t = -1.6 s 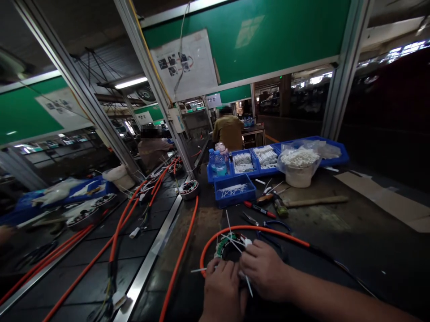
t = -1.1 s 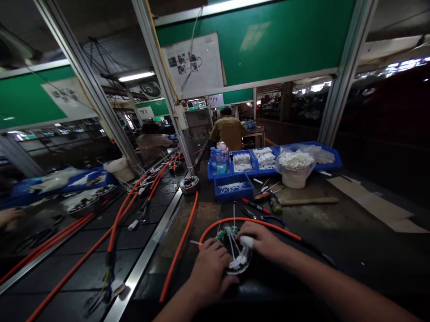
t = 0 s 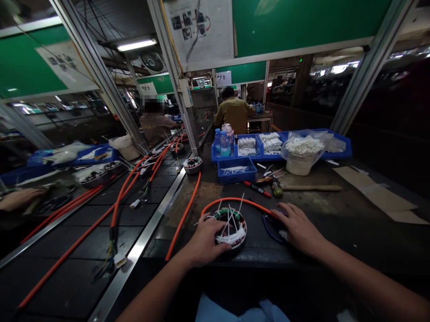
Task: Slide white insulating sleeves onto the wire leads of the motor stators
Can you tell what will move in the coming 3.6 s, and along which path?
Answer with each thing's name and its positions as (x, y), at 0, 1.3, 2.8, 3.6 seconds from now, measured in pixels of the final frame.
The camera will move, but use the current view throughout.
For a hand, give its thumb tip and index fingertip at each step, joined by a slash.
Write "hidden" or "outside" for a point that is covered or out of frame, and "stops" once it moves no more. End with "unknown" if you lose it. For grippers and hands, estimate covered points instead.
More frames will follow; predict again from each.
blue-handled cutters: (274, 227) (292, 240) (253, 219) (250, 222)
left hand: (230, 249)/(232, 230) (238, 221)/(240, 219) (217, 207)/(220, 209) (206, 212)/(208, 210)
right hand: (292, 231)/(270, 213) (294, 240)/(277, 228) (248, 210)/(242, 208) (246, 214)/(241, 213)

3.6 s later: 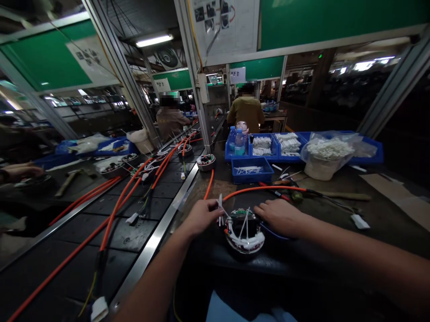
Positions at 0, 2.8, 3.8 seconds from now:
blue-handled cutters: (270, 225) (283, 223) (283, 223)
left hand: (225, 211)/(226, 209) (250, 230)/(255, 229) (242, 231)/(246, 243)
right hand: (266, 216)/(259, 214) (326, 186)/(321, 182) (268, 170)/(264, 175)

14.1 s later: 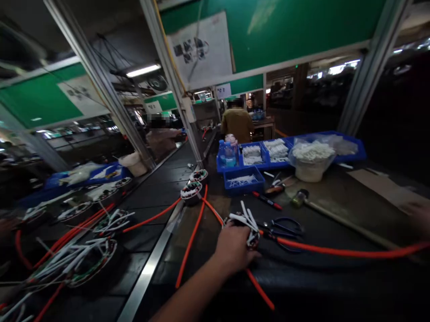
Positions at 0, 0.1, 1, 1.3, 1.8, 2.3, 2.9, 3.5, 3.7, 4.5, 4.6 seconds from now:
motor stator with orange cable and loose sleeved leads: (243, 233) (244, 235) (248, 228) (251, 232) (260, 232) (259, 232) (259, 232) (259, 228) (258, 226) (263, 230) (263, 230)
left hand: (262, 262)/(254, 242) (260, 261)/(254, 238) (255, 232)/(253, 240) (262, 235)/(257, 245) (274, 249)/(273, 239) (269, 245)/(271, 243) (269, 248)/(267, 233) (267, 245)/(274, 239) (266, 245)/(273, 239) (248, 244)/(238, 225) (252, 247)/(242, 226)

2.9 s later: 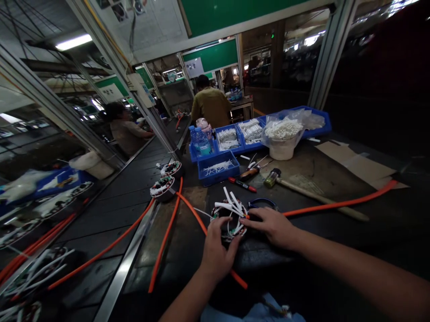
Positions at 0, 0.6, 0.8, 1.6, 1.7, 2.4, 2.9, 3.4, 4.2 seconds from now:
white zip tie: hidden hidden hidden (265, 253) (265, 255) (262, 256) (265, 253) (241, 231) (235, 250)
left hand: (238, 235)/(236, 221) (237, 232)/(243, 225) (236, 231)/(243, 225) (213, 239)/(202, 221) (218, 240)/(207, 221) (235, 240)/(232, 223) (232, 240)/(231, 225) (238, 225)/(247, 222) (247, 236)/(256, 231)
right hand: (259, 226)/(240, 220) (275, 165)/(268, 162) (290, 137)/(286, 131) (306, 310)/(298, 301) (309, 315)/(302, 306) (303, 299)/(289, 296) (314, 306)/(299, 298) (246, 235)/(249, 229) (248, 238)/(253, 232)

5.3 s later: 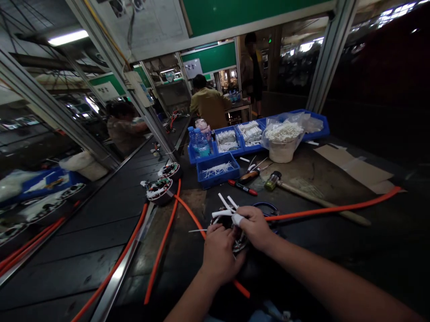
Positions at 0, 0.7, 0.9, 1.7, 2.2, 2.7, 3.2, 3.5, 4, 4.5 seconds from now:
motor stator with orange cable and loose sleeved leads: (228, 233) (228, 227) (233, 228) (230, 222) (218, 226) (216, 233) stops
left hand: (245, 250)/(243, 238) (243, 240)/(242, 236) (240, 244)/(236, 224) (247, 245)/(242, 230) (228, 234)/(222, 207) (215, 249)/(220, 240) (225, 250)/(223, 232) (219, 252)/(219, 227) (222, 241)/(225, 229) (231, 258)/(221, 245)
right hand: (238, 220)/(245, 234) (236, 228)/(238, 226) (240, 222)/(234, 210) (300, 191)/(291, 184) (254, 203)/(249, 201) (248, 252)/(225, 232) (235, 236)/(231, 236) (235, 261)/(220, 247) (236, 236)/(227, 238) (240, 244)/(230, 252)

